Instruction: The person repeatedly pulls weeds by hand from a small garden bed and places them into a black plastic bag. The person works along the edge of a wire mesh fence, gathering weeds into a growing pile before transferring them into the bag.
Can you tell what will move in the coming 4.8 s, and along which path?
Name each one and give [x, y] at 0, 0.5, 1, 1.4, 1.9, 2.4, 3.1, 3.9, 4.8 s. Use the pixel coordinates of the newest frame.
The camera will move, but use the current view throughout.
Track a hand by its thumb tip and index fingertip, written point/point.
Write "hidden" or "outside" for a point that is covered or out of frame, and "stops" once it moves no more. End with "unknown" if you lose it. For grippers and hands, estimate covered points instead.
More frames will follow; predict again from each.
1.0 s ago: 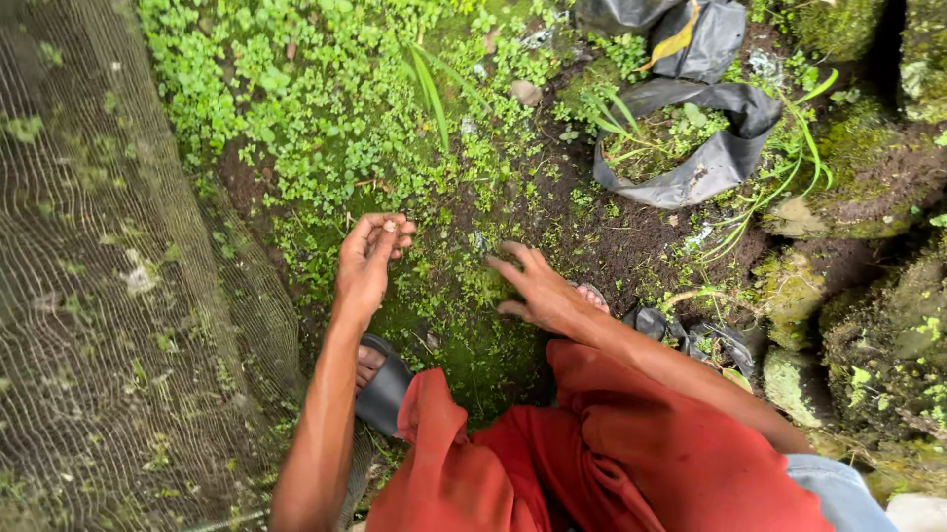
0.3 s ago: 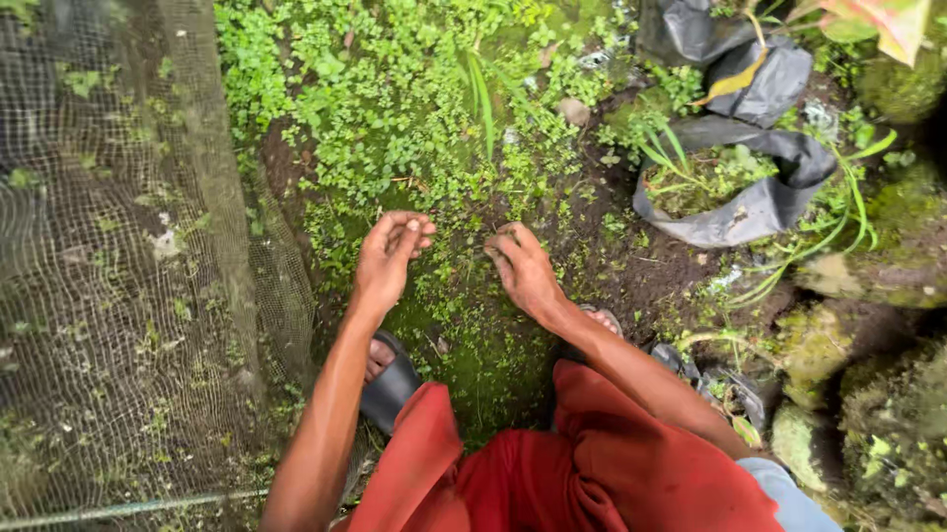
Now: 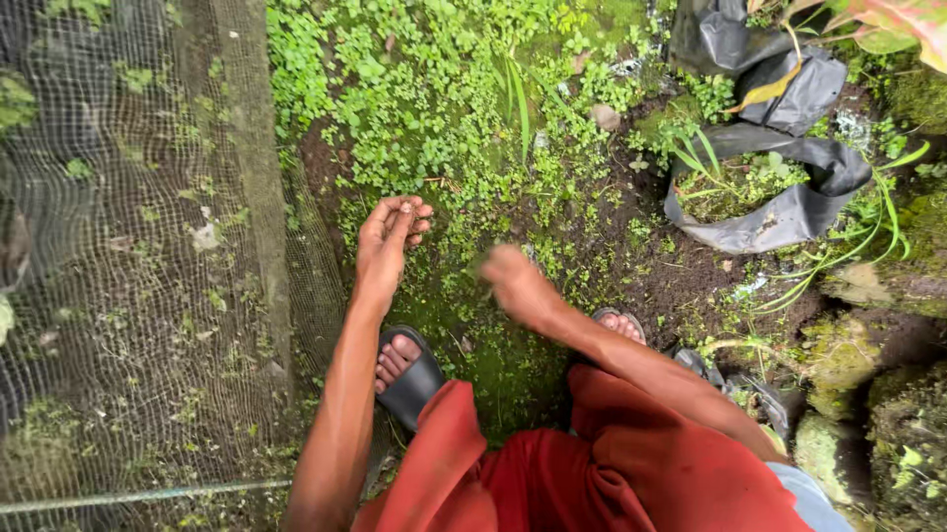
small tuft of green weeds: hidden hidden hidden hidden hidden hidden [314, 55] [313, 68] [326, 86]
left hand: [406, 206]/[417, 204] [351, 193]/[359, 186] [344, 196]/[346, 187] [351, 203]/[354, 194] [334, 201]/[334, 182] [335, 204]/[341, 187] [341, 199]/[349, 183] [344, 201]/[353, 186] [318, 198]/[284, 183]
right hand: [493, 281]/[475, 265] [475, 220]/[466, 188] [467, 132]/[466, 127] [403, 169]/[387, 151] [376, 78]/[379, 56] [306, 43]/[286, 2] [326, 97]/[317, 88] [311, 107]/[291, 70] [329, 96]/[314, 75]

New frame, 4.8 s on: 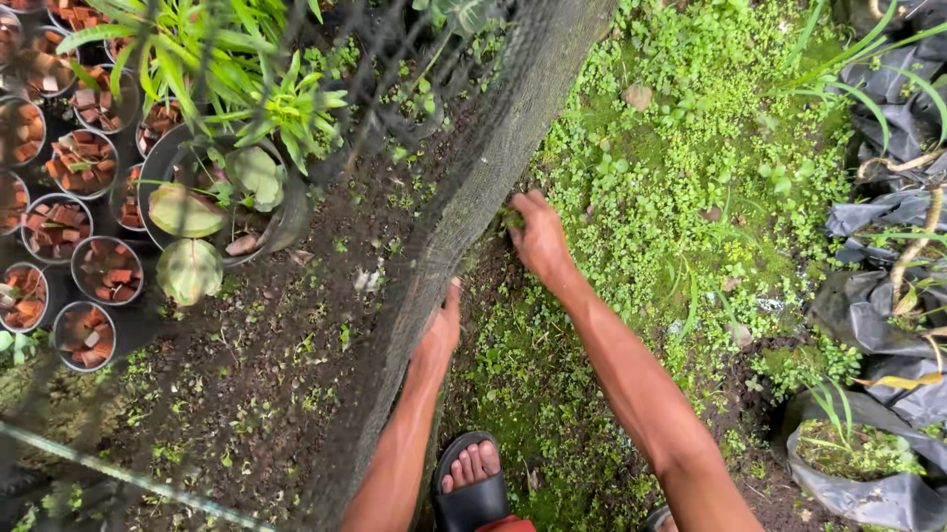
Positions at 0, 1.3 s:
small tuft of green weeds: [513, 217] [545, 268]
right hand: [511, 225]/[510, 207] [563, 279]/[540, 259]

